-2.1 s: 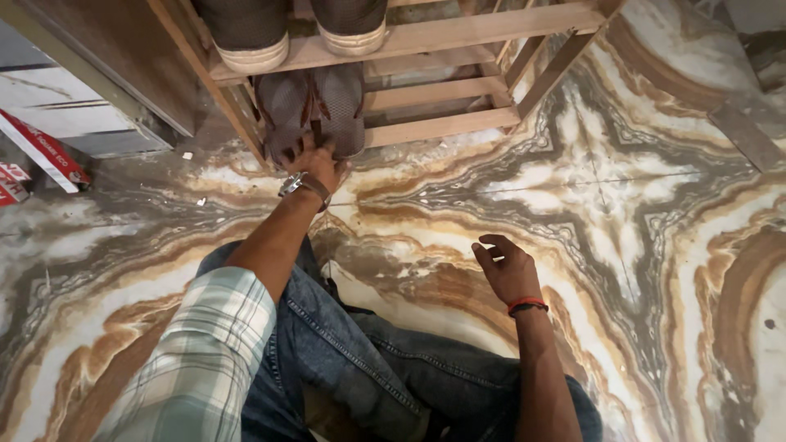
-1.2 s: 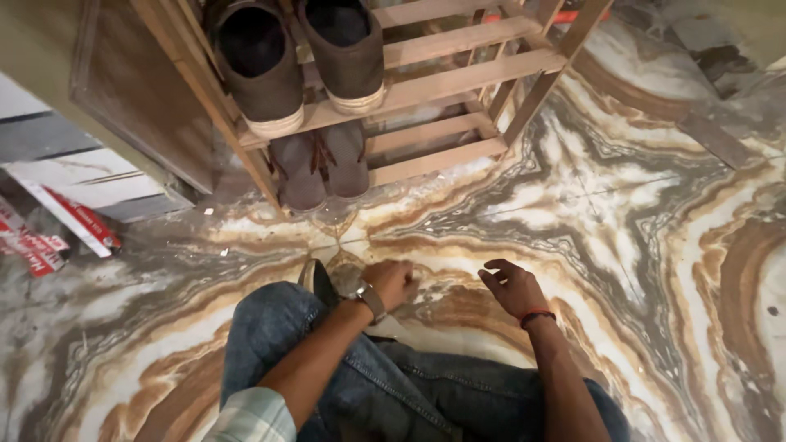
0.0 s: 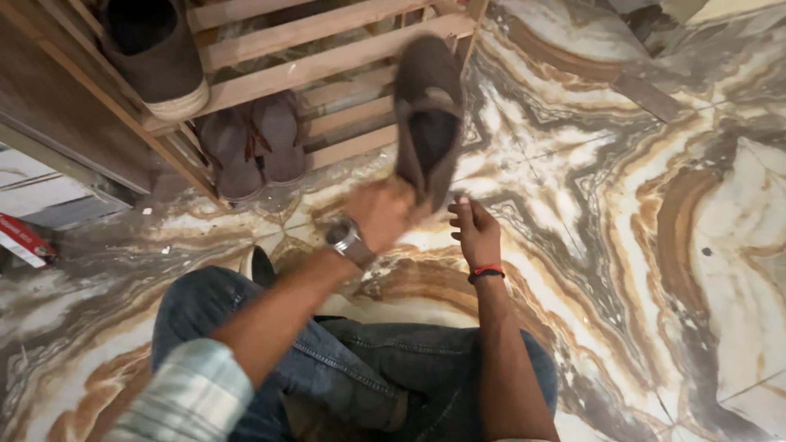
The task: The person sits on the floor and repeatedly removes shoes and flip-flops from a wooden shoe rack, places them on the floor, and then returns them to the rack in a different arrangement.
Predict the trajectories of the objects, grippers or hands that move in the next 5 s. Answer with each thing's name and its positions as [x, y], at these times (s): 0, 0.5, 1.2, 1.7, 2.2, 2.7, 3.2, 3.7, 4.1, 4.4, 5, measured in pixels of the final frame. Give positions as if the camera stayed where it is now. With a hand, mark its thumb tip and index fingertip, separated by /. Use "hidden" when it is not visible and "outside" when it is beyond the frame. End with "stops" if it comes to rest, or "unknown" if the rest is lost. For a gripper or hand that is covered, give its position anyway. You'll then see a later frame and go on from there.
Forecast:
brown slip-on shoe: [429, 120] [426, 208] [424, 208] [424, 208] [424, 208] [424, 208] [424, 208] [419, 203] stops
brown slip-on shoe: [152, 47] [152, 47] [152, 47] [154, 38] [204, 67] [340, 166] [360, 203] [372, 200] stops
left hand: [430, 203]/[403, 206] [432, 266]/[413, 266] [320, 227]/[312, 234] [199, 76]/[146, 100] [225, 117]/[200, 152] [355, 259]/[335, 259] [366, 272]/[337, 236] [373, 266]/[352, 213] [371, 266]/[349, 216] [361, 270]/[353, 255] [359, 275]/[347, 237]
right hand: [464, 205]/[458, 203] [464, 214]/[466, 212] [431, 223]/[435, 220] [433, 222]/[435, 219] [439, 218]/[444, 221] [451, 212]/[454, 216] [440, 233]/[455, 233] [434, 241]/[437, 234] [434, 233]/[442, 237] [457, 229]/[463, 233] [419, 277]/[445, 256]

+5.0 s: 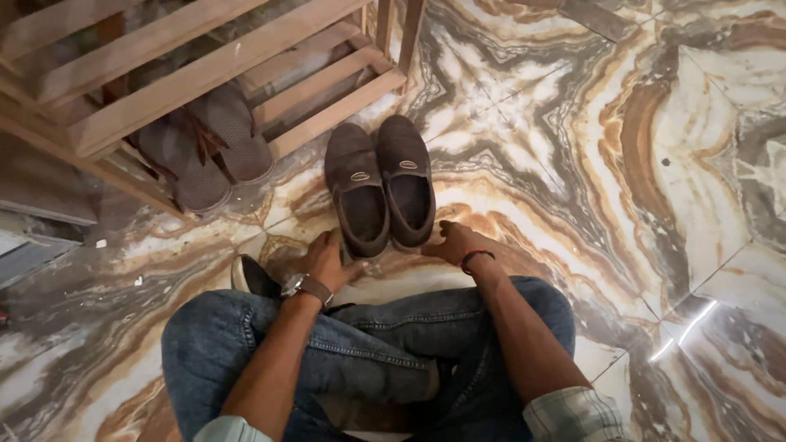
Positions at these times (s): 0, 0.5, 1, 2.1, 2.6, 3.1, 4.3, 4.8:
brown slip-on shoe: [405, 179] [409, 179] [407, 174] [411, 183] [408, 188] [398, 134] [354, 43] [354, 43]
brown slip-on shoe: [356, 188] [360, 187] [359, 183] [362, 186] [359, 190] [341, 143] [307, 62] [307, 62]
left hand: [365, 264]/[342, 227] [364, 250]/[341, 224] [368, 250]/[346, 239] [352, 238]/[348, 227] [361, 240]/[358, 243] [347, 210]/[341, 199] [327, 177]/[323, 171] [335, 252]/[327, 238]
right hand: [423, 251]/[442, 223] [419, 241]/[437, 225] [429, 238]/[429, 212] [436, 219]/[436, 220] [436, 231]/[429, 221] [433, 191]/[427, 176] [394, 139]/[389, 143] [390, 248]/[391, 231]

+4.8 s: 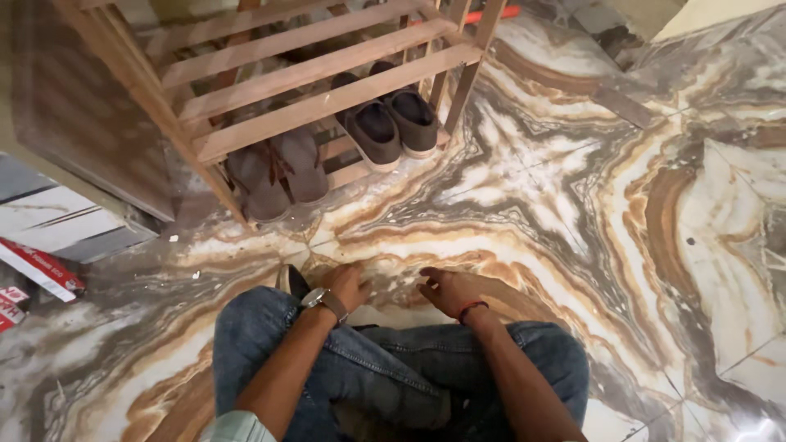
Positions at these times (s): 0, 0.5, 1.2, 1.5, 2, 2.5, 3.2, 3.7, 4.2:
brown slip-on shoe: [367, 123] [367, 123] [367, 123] [367, 123] [367, 123] [367, 123] [367, 123] [379, 117] [389, 173]
grey-brown flip-flop: [300, 160] [300, 160] [300, 160] [300, 160] [300, 160] [302, 153] [422, 247] [427, 253] [432, 248]
left hand: [372, 283]/[366, 269] [369, 273]/[360, 260] [329, 195]/[314, 195] [324, 205]/[316, 187] [317, 210]/[310, 186] [321, 200]/[318, 184] [423, 316]/[440, 293] [403, 172]/[397, 132] [413, 250]/[404, 212]
right hand: [422, 286]/[424, 272] [419, 285]/[420, 272] [417, 277]/[416, 265] [416, 276]/[413, 263] [416, 274]/[418, 262] [413, 273]/[413, 261] [449, 258]/[454, 254] [423, 280]/[433, 254] [425, 283]/[448, 255]

